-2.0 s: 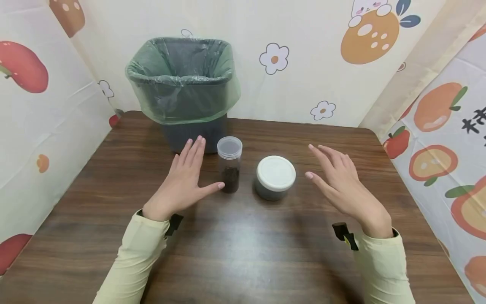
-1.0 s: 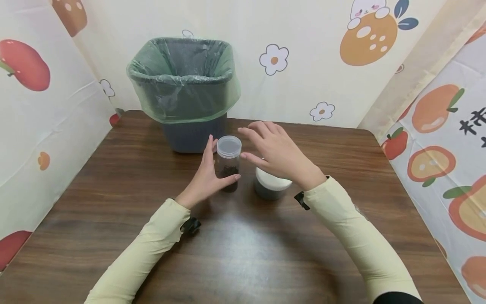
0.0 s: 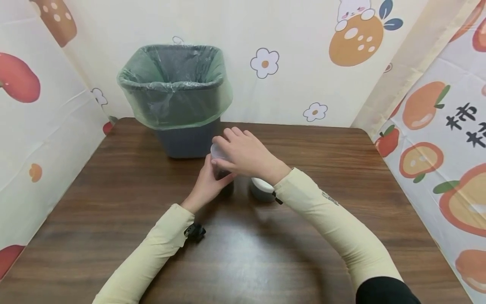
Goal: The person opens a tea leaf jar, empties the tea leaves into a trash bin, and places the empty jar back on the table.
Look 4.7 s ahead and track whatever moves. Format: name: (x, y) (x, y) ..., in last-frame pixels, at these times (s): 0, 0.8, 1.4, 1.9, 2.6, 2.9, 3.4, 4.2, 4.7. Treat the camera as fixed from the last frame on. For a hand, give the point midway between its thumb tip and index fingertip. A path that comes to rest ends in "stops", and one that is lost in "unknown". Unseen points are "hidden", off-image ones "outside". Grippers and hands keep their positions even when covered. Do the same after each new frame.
translucent round jar lid: (220, 152) (220, 151) (222, 153) (226, 155) (229, 156) (232, 157) (234, 161) (238, 164) (242, 164)
left hand: (227, 163) (227, 165) (227, 167) (228, 168) (228, 170) (229, 171) (233, 174) (232, 179) (234, 179)
right hand: (213, 151) (214, 152) (215, 156) (217, 158) (221, 161) (222, 161) (223, 165) (225, 168) (233, 169)

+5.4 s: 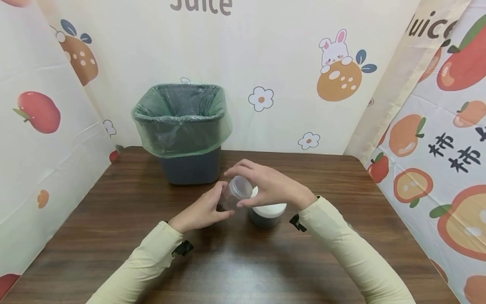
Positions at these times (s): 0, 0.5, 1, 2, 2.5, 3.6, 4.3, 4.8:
right hand: (232, 191) (235, 191) (240, 197) (241, 196) (239, 193) (237, 192) (241, 199) (243, 202)

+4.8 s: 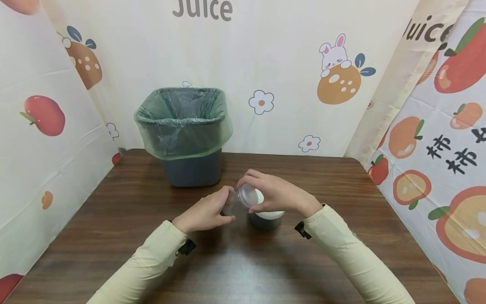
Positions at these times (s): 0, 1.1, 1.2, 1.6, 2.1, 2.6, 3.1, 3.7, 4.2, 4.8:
translucent round jar lid: (248, 195) (248, 196) (248, 196) (248, 195) (250, 199) (249, 197) (255, 195) (266, 191) (281, 185) (300, 188)
right hand: (244, 203) (245, 201) (244, 202) (242, 198) (245, 204) (246, 203) (250, 200) (260, 195) (275, 189) (294, 191)

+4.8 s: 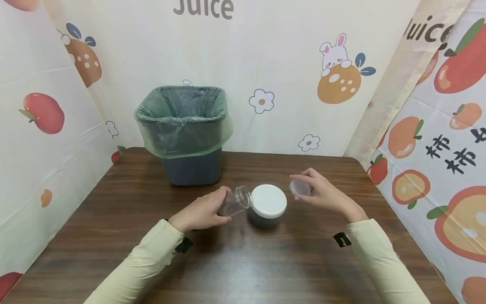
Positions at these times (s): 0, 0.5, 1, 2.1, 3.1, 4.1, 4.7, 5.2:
clear plastic tea leaf jar: (227, 206) (227, 206) (228, 206) (227, 206) (220, 199) (197, 152) (178, 117) (172, 102)
translucent round jar lid: (300, 187) (306, 198) (306, 206) (305, 213) stops
left hand: (230, 209) (230, 209) (230, 210) (230, 209) (223, 202) (201, 154) (185, 120) (176, 100)
right hand: (294, 190) (301, 199) (301, 210) (300, 217) (303, 200) (281, 139) (271, 116) (260, 95)

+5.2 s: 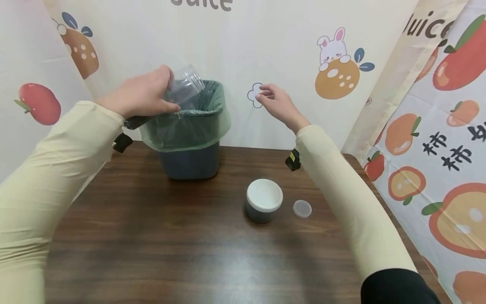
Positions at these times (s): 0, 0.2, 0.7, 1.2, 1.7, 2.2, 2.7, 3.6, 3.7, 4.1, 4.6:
clear plastic tea leaf jar: (169, 95) (166, 90) (162, 74) (161, 80) (158, 82) (156, 82) (152, 83) stops
left hand: (173, 94) (170, 85) (167, 71) (168, 77) (166, 80) (167, 80) stops
right hand: (258, 90) (253, 84) (232, 84) (223, 90) (215, 98) stops

